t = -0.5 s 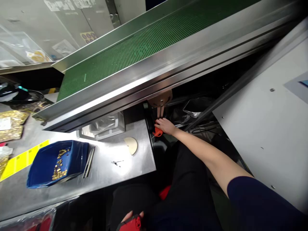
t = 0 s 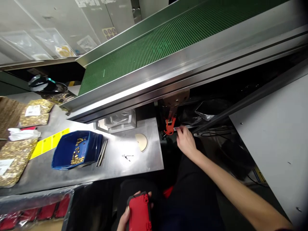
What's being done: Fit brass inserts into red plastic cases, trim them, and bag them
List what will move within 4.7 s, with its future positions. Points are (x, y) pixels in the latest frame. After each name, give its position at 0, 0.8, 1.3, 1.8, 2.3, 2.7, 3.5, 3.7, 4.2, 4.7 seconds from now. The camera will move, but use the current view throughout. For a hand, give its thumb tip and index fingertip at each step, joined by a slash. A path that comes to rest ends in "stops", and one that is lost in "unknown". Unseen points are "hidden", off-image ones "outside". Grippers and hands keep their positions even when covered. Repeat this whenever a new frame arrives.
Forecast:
red plastic case: (140, 212) (150, 163) (153, 161) stops
clear plastic bag: hidden (113, 120) (121, 146) (134, 181) (183, 179) (192, 206) (185, 211) (182, 195) (200, 182) (189, 189)
left hand: (130, 202)/(139, 192) (118, 121)/(115, 121) unknown
right hand: (177, 138)/(173, 132) (154, 157)/(161, 158) (167, 187)/(170, 198) (132, 170)/(134, 169) (188, 187)/(187, 187) (195, 223)/(192, 224) (188, 200)/(186, 195) (190, 192)/(191, 195) (187, 194)/(193, 202) (182, 199)/(190, 210)

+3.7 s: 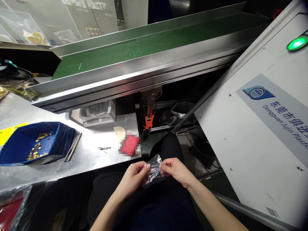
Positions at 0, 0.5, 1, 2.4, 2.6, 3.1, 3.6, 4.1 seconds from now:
red plastic case: (130, 145) (130, 145) (130, 145) (133, 176) (143, 192) (153, 172) (153, 169) (149, 176)
clear plastic bag: (153, 171) (169, 160) (160, 167) (134, 190) (134, 180) (148, 158) (152, 166) (150, 175)
left hand: (152, 164)/(149, 175) (158, 177)/(153, 180) (154, 174)/(153, 158) (127, 187)/(123, 203) (133, 183)/(132, 195) (138, 173)/(140, 173) (158, 180)/(159, 187) (138, 177)/(139, 178)
right hand: (159, 165)/(161, 171) (158, 170)/(163, 178) (154, 176)/(160, 184) (147, 183)/(148, 180) (157, 200)/(155, 200) (159, 177)/(161, 182) (155, 172)/(156, 179) (158, 188)/(152, 188)

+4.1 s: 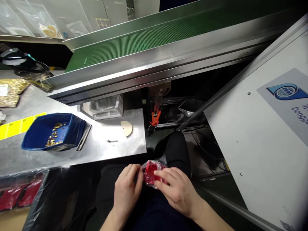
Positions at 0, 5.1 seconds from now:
left hand: (142, 172)/(143, 172) (22, 131)/(20, 129)

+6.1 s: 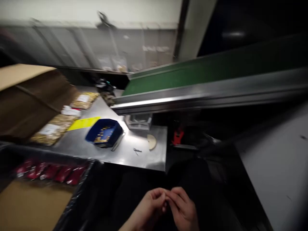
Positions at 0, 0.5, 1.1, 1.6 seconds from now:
small brass inserts: hidden (173, 192) (181, 197) (176, 196)
left hand: (170, 196)/(171, 202) (175, 193)/(170, 183) (181, 196)/(172, 180) (177, 196)/(168, 178)
right hand: (170, 201)/(163, 195) (180, 190)/(177, 189) (180, 199)/(180, 198) (179, 196)/(178, 196)

